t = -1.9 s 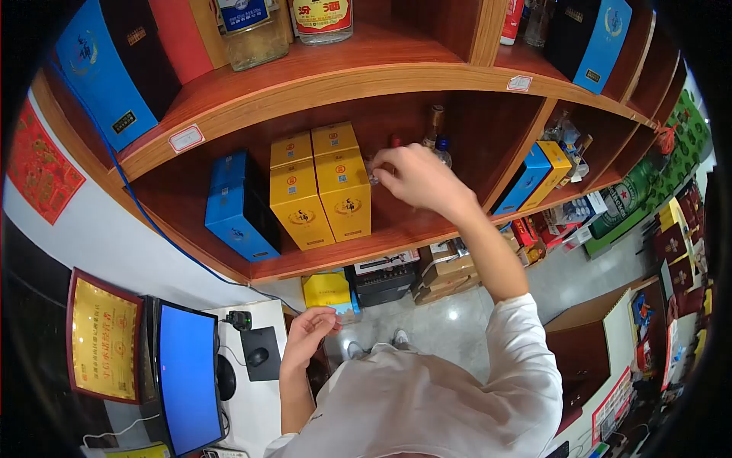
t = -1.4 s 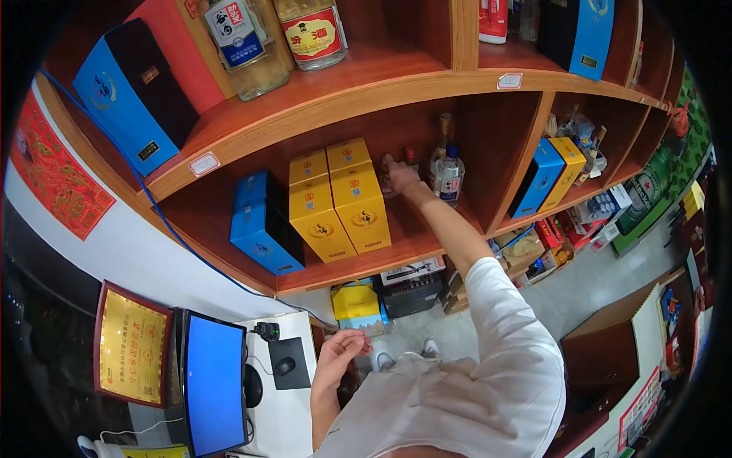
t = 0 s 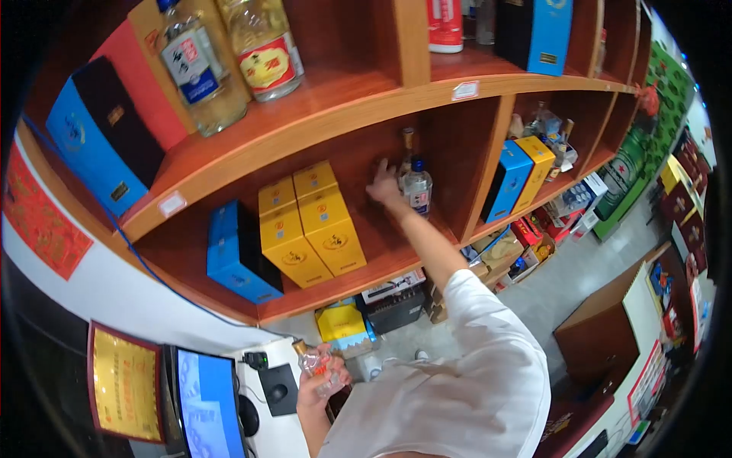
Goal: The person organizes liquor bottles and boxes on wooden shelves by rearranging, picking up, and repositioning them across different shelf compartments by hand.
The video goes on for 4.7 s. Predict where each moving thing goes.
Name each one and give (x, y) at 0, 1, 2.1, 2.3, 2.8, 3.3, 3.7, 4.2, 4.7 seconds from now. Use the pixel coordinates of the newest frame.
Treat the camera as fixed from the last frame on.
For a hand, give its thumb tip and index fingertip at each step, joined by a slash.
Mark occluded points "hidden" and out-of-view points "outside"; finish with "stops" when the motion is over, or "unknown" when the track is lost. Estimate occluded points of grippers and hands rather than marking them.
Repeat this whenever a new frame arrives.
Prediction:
small clear gold-capped bottle with red lettering: (320, 370) (420, 330) (593, 223) (599, 204) (623, 167) (639, 90) (616, 65) (620, 66) (612, 63)
flat red-capped bottle with grey label: hidden (493, 301) (648, 128) (638, 75) (606, 57) (604, 54) (619, 61) (614, 57) (624, 56)
left hand: (328, 376)/(327, 345) (426, 340)/(437, 317) (600, 230)/(600, 221) (606, 211)/(604, 201) (630, 172)/(620, 155) (645, 94)/(633, 74) (622, 69)/(611, 49) (618, 68)/(621, 48) (610, 65)/(614, 51)
right hand: (368, 185)/(385, 161) (488, 304)/(492, 287) (647, 132)/(651, 123) (638, 75)/(638, 67) (606, 53)/(600, 41) (604, 56)/(600, 41) (617, 61)/(617, 52) (610, 61)/(612, 50) (621, 57)/(624, 50)

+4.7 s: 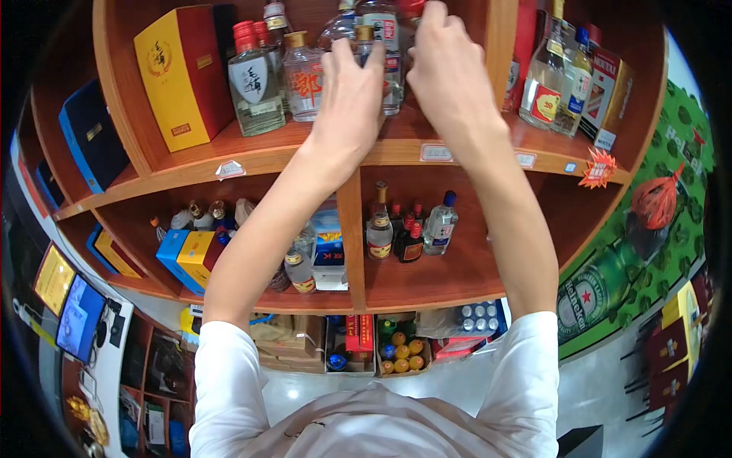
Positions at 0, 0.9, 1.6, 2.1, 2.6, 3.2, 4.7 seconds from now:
small clear gold-capped bottle with red lettering: (367, 82) (353, 77) (353, 77) (353, 77) (353, 77) (353, 77) hidden
flat red-capped bottle with grey label: (416, 40) (336, 31) (236, 84) (194, 102) (184, 102) (193, 105) hidden
left hand: (369, 89)/(377, 43) (250, 100)/(217, 53) (238, 113)/(226, 79) (223, 133)/(199, 96) (208, 124)/(196, 101) (198, 142)/(188, 151) (180, 400)/(181, 399)
right hand: (423, 49)/(433, 23) (343, 23)/outside (243, 88)/(253, 47) (205, 105)/(228, 79) (198, 113)/(209, 84) (219, 139)/(240, 142) (286, 93)/(294, 100)

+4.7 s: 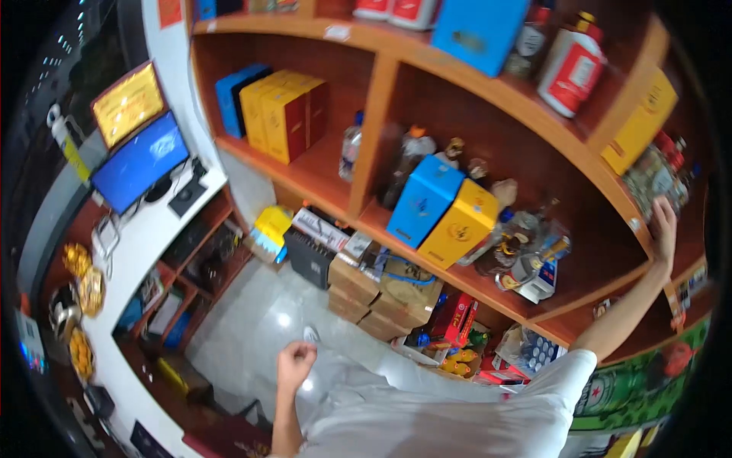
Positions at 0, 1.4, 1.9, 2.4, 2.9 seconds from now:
tall blue and black liquor box: (215, 7) (215, 7) outside (184, 1) (200, 138)
left hand: (311, 350)/(311, 348) (193, 177)/(195, 178) (185, 166)/(188, 168) (188, 150)/(198, 147) (166, 151)/(198, 143)
right hand: (658, 201)/(654, 205) outside outside outside (140, 89)/(149, 68)

